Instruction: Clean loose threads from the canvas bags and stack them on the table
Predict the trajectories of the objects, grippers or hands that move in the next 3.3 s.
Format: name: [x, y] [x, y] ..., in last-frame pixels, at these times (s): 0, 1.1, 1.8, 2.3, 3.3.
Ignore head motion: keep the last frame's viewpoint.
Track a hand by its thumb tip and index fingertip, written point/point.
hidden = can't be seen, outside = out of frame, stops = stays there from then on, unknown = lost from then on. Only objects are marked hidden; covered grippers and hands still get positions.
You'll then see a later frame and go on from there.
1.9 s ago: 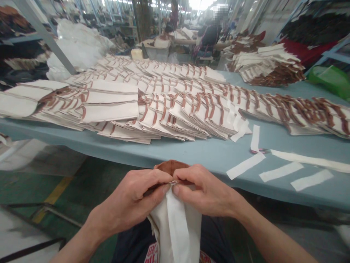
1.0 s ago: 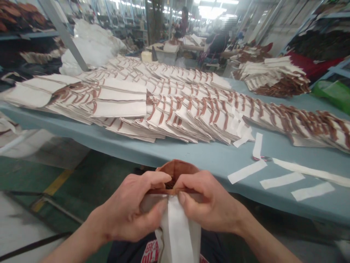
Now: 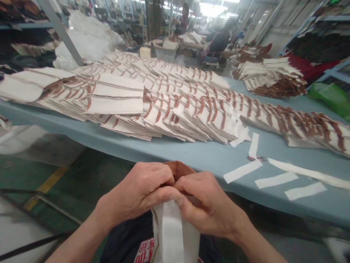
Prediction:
cream canvas bag with brown trim and white strap: [175, 223] [176, 216] [175, 219] [175, 212] [152, 197]
left hand: [178, 192]/[163, 198] [172, 197]/[159, 205] [182, 188]/[159, 194] [180, 178]/[159, 190] [171, 175]/[147, 184]
right hand: [177, 193]/[186, 209] [181, 198]/[184, 211] [181, 189]/[184, 201] [171, 196]/[193, 192] [179, 164]/[178, 173]

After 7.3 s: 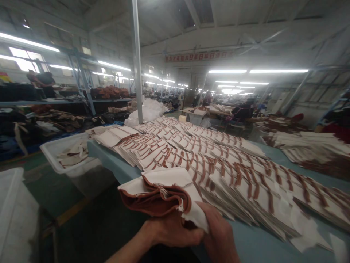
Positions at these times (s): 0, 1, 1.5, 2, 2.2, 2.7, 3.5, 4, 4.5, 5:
cream canvas bag with brown trim: [159, 188] [151, 196] [168, 173] [182, 155] stops
cream canvas bag with brown trim: [178, 207] hidden hidden outside outside outside outside outside outside outside
left hand: [206, 239]/[201, 244] [140, 174]/[143, 171] unknown

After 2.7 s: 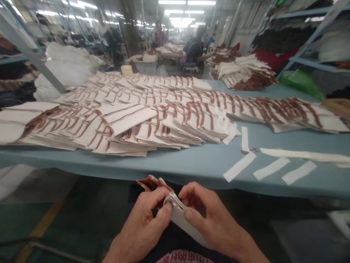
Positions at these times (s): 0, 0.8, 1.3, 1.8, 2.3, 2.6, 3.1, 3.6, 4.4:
cream canvas bag with brown trim: [174, 208] [184, 214] [181, 210] [182, 213] [180, 208] [183, 212] [177, 205] [173, 221] [173, 210]
left hand: [171, 201]/[174, 216] [182, 212]/[181, 229] [182, 216]/[191, 228] [181, 213]/[184, 233] [182, 212]/[184, 232] [188, 208]/[183, 228] [178, 201]/[178, 219] unknown
right hand: [177, 209]/[179, 207] [186, 214]/[189, 220] [186, 210]/[187, 215] [183, 214]/[185, 219] [185, 208]/[186, 214] [180, 206]/[188, 212] [178, 205]/[181, 209] [170, 208]/[176, 217] [181, 209]/[186, 218]

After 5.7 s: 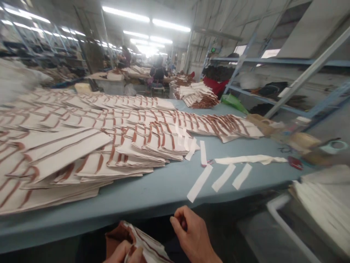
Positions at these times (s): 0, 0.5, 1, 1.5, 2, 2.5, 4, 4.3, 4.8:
white fabric strip: [200, 183] [204, 180] [189, 185] [153, 227] [145, 243] [130, 262] [135, 255] outside outside
right hand: [176, 218]/[179, 225] [193, 195]/[190, 195] [194, 181]/[190, 185] [180, 206]/[177, 205] [176, 224]/[177, 223] [137, 260]/[135, 245] [139, 258]/[128, 248] [138, 262]/[129, 259] outside

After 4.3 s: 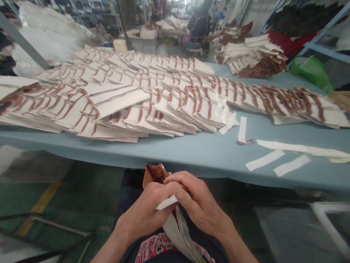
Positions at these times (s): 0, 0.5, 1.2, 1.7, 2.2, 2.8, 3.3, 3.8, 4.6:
cream canvas bag with brown trim: [174, 218] [169, 217] [170, 210] [172, 214] [155, 216] [157, 207] [150, 196] [147, 195] [148, 194]
white fabric strip: [168, 202] [164, 186] [162, 171] [170, 179] [165, 196] [181, 187] [161, 190] [160, 185] [161, 187]
left hand: [178, 195]/[178, 209] [173, 194]/[184, 200] [167, 177]/[167, 192] [168, 182]/[169, 196] [146, 187]/[150, 208] [151, 197]/[153, 206] [154, 188]/[162, 195] [150, 186]/[158, 197] [154, 187]/[155, 196]
right hand: [176, 188]/[166, 184] [172, 190]/[168, 192] [173, 183]/[162, 177] [171, 176]/[169, 180] [165, 192]/[165, 202] [178, 185]/[179, 193] [161, 183]/[160, 188] [157, 178]/[159, 184] [156, 178]/[158, 184]

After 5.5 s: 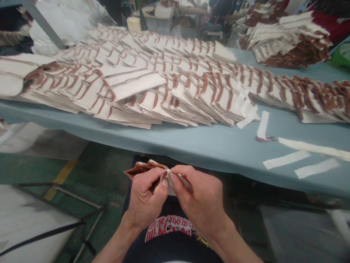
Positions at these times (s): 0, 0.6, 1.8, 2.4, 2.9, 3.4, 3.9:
cream canvas bag with brown trim: [164, 180] [163, 181] [163, 177] [173, 194] [174, 203] [168, 211] [171, 206]
white fabric strip: [172, 180] [169, 181] [175, 189] [173, 205] [176, 206] [175, 212] [169, 216]
left hand: [165, 177]/[168, 191] [164, 176]/[166, 188] [164, 178]/[169, 184] [164, 185]/[165, 197] [169, 182]/[167, 194] [169, 185]/[175, 197] [160, 182]/[165, 186]
right hand: [173, 172]/[170, 176] [170, 172]/[167, 176] [167, 173]/[171, 173] [167, 183]/[166, 182] [176, 175]/[176, 181] [188, 171]/[186, 160] [172, 181]/[185, 186]

